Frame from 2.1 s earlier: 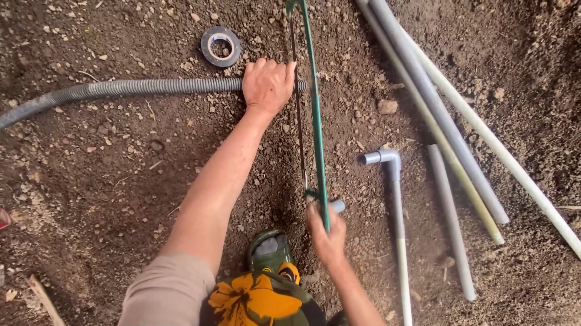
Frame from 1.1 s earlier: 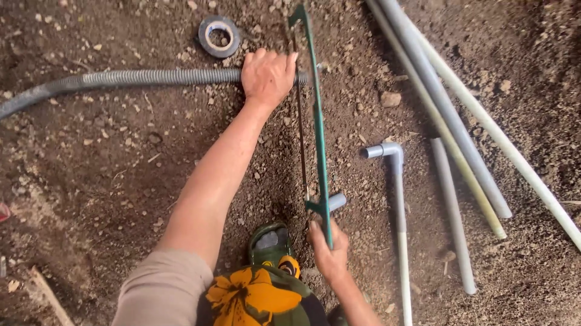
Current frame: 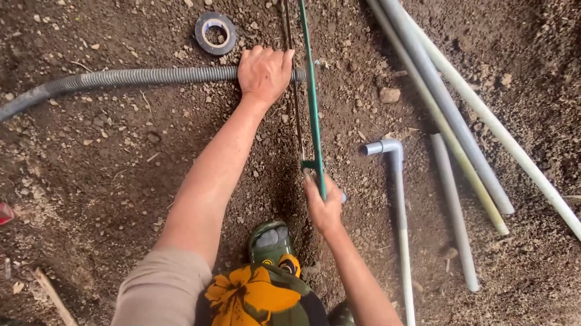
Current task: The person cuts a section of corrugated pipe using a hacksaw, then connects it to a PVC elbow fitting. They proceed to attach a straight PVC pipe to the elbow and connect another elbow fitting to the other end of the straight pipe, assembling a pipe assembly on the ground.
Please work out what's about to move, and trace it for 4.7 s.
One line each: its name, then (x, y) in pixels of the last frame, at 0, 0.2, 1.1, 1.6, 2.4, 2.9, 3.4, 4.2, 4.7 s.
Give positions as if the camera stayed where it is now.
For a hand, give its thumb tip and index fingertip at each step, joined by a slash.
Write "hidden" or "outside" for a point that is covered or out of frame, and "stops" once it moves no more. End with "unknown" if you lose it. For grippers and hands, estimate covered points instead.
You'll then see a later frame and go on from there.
green hacksaw: (311, 83) (313, 108) (383, 103) (291, 116) (293, 118) (297, 114) (360, 108) (331, 146) (326, 148)
grey corrugated hose: (145, 76) (143, 77) (148, 85) (148, 113) (151, 130) (142, 116) (143, 122) (143, 134) (138, 145)
left hand: (294, 51)/(278, 74) (294, 51)/(278, 76) (294, 92)/(280, 104) (291, 129)/(276, 137) (289, 153)/(291, 135) (290, 120)/(293, 101) (284, 87)/(276, 91) (278, 77)/(261, 95) (266, 74)/(255, 88)
right hand: (308, 178)/(306, 189) (312, 208)/(311, 222) (363, 199)/(359, 208) (285, 208)/(299, 186) (289, 208)/(302, 192) (300, 211)/(306, 193) (354, 208)/(353, 208) (351, 256)/(345, 248) (350, 256)/(345, 250)

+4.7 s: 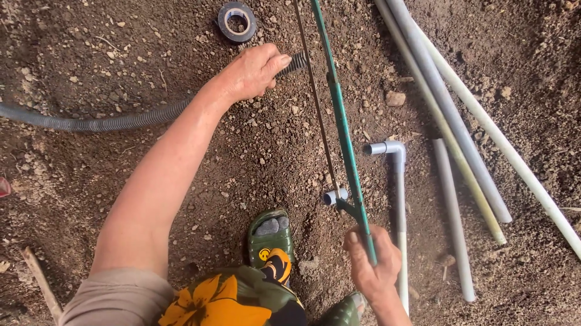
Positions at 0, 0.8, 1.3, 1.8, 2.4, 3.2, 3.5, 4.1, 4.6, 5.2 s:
green hacksaw: (341, 125) (330, 128) (327, 131) (323, 114) (310, 107) (316, 87) (302, 114) (325, 96) (323, 87) (310, 121)
grey corrugated hose: (156, 115) (157, 115) (158, 116) (159, 117) (155, 119) (157, 128) (150, 127) (164, 125) (165, 126) (155, 125)
left hand: (285, 59)/(273, 73) (286, 59)/(274, 73) (285, 59)/(273, 73) (291, 69)/(277, 80) (287, 69)/(273, 79) (293, 82)/(283, 93) (279, 63)/(270, 75) (297, 88)/(289, 98) (296, 87)/(286, 93) (280, 63)/(270, 73)
right hand: (354, 239)/(349, 236) (349, 240)/(345, 238) (349, 245)/(346, 240) (345, 226)/(341, 219) (332, 212)/(330, 213) (326, 189)/(325, 196) (323, 217)/(320, 225) (327, 195)/(329, 200) (326, 187)/(325, 195) (324, 225)/(324, 234)

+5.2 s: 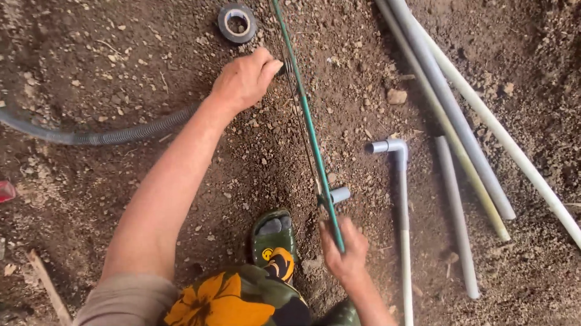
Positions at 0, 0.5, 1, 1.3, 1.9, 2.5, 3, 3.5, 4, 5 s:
green hacksaw: (309, 122) (310, 125) (314, 125) (310, 129) (311, 108) (299, 131) (302, 128) (307, 136) (319, 131) (315, 96)
grey corrugated hose: (154, 128) (154, 125) (164, 128) (154, 130) (159, 128) (146, 137) (147, 137) (154, 132) (162, 132) (158, 135)
left hand: (279, 64)/(269, 73) (278, 64)/(269, 75) (289, 85)/(277, 90) (273, 60)/(264, 67) (292, 88)/(282, 99) (262, 58)/(252, 68) (264, 64)/(259, 73) (273, 73)/(262, 75) (282, 83)/(272, 86) (285, 126)/(281, 104)
right hand: (325, 226)/(325, 235) (323, 227)/(324, 234) (331, 228)/(333, 240) (330, 230)/(331, 243) (325, 206)/(325, 214) (319, 229)/(320, 239) (322, 230)/(321, 235) (327, 238)/(329, 246) (334, 231)/(334, 241) (305, 193)/(326, 170)

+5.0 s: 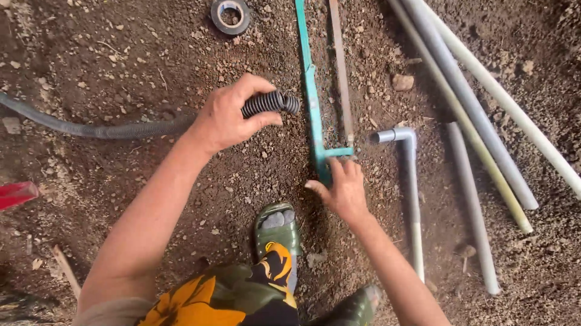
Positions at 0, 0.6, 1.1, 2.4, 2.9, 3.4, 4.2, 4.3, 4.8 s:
green hacksaw: (313, 86) (320, 86) (320, 86) (332, 70) (124, 24) stops
grey corrugated hose: (150, 129) (159, 137) (153, 139) (120, 151) (170, 152) (181, 136) (233, 147) stops
PVC pipe with elbow fitting: (415, 214) (415, 214) (415, 214) (415, 214) (415, 214) (411, 211) (442, 226) (438, 226) (446, 234)
short grey PVC pipe piece: (385, 136) (385, 136) (385, 136) (385, 136) (385, 136) (383, 135) (409, 149) stops
small corrugated hose offcut: (292, 104) (300, 149) (305, 183) (264, 203) (264, 203) (264, 203) hidden hidden hidden
left hand: (278, 116)/(272, 93) (286, 154)/(293, 137) (291, 171)/(297, 149) (283, 171)/(288, 148) (282, 160)/(282, 137) (302, 148)/(301, 134) (384, 160)/(378, 145) (385, 162)/(380, 146) (387, 164)/(388, 145)
right hand: (307, 186)/(327, 162) (286, 156)/(295, 159) (302, 160)/(298, 179) (328, 169)/(342, 161) (312, 146)/(316, 135) (401, 156)/(417, 146) (429, 169)/(457, 142) (427, 169)/(453, 142) (420, 165)/(447, 135)

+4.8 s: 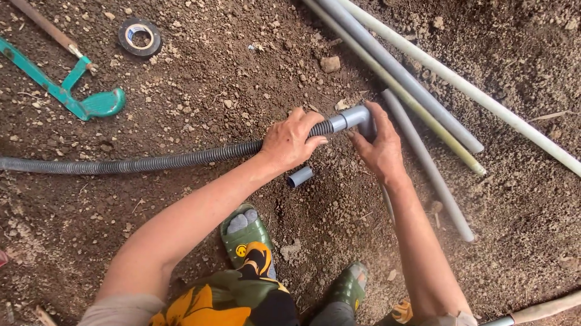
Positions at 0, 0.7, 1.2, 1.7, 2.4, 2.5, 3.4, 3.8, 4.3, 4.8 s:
grey corrugated hose: (168, 162) (161, 187) (162, 182) (163, 181) (162, 184) (161, 185) (163, 186) (163, 184) (164, 182) (158, 197)
PVC pipe with elbow fitting: (386, 192) (375, 205) (376, 206) (374, 203) (378, 201) (379, 202) (379, 204) (379, 203) (378, 204) (374, 196)
short grey PVC pipe piece: (338, 123) (323, 136) (325, 137) (325, 136) (329, 133) (328, 134) (326, 135) (325, 134) (326, 136) (325, 128)
left hand: (322, 141)/(318, 123) (320, 150)/(311, 134) (320, 150)/(311, 137) (319, 148)/(312, 137) (316, 151)/(309, 140) (316, 150)/(309, 139) (316, 151)/(311, 142) (314, 150)/(309, 140) (313, 151)/(309, 145) (300, 144)/(293, 137)
right hand: (351, 135)/(367, 101) (343, 147)/(351, 118) (359, 122)/(344, 122) (323, 152)/(324, 125) (330, 148)/(331, 124) (330, 149)/(332, 125) (328, 149)/(331, 125) (329, 148)/(332, 124) (327, 149)/(330, 124) (328, 141)/(332, 118)

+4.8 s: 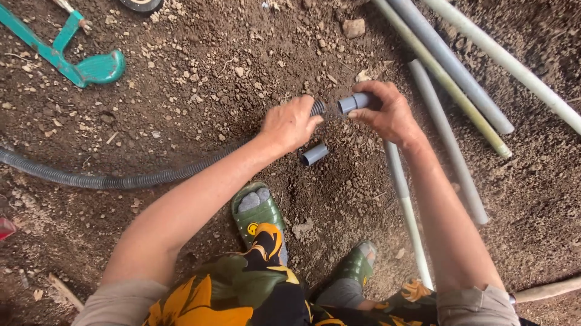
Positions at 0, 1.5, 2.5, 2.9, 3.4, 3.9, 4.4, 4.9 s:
grey corrugated hose: (168, 176) (168, 195) stops
PVC pipe with elbow fitting: (399, 181) (395, 186) (394, 183) (393, 185) (389, 181) (388, 179) (387, 179) (383, 174)
short grey PVC pipe piece: (348, 104) (312, 116) (312, 116) (312, 116) (312, 116) (312, 116) (311, 114) (312, 122)
short grey PVC pipe piece: (314, 155) hidden hidden (319, 123) (305, 120) (306, 139) (315, 156) (315, 156)
left hand: (317, 120)/(310, 112) (318, 168)/(318, 153) (308, 131)/(310, 120) (322, 135)/(320, 116) (309, 131)/(304, 112) (305, 151)/(306, 132) (309, 131)/(320, 121) (310, 133)/(312, 117)
right hand: (350, 119)/(355, 93) (361, 104)/(360, 93) (360, 103)/(358, 93) (365, 99)/(358, 92) (379, 101)/(367, 99) (381, 107)/(368, 107) (364, 112)/(363, 111) (355, 113)/(361, 102)

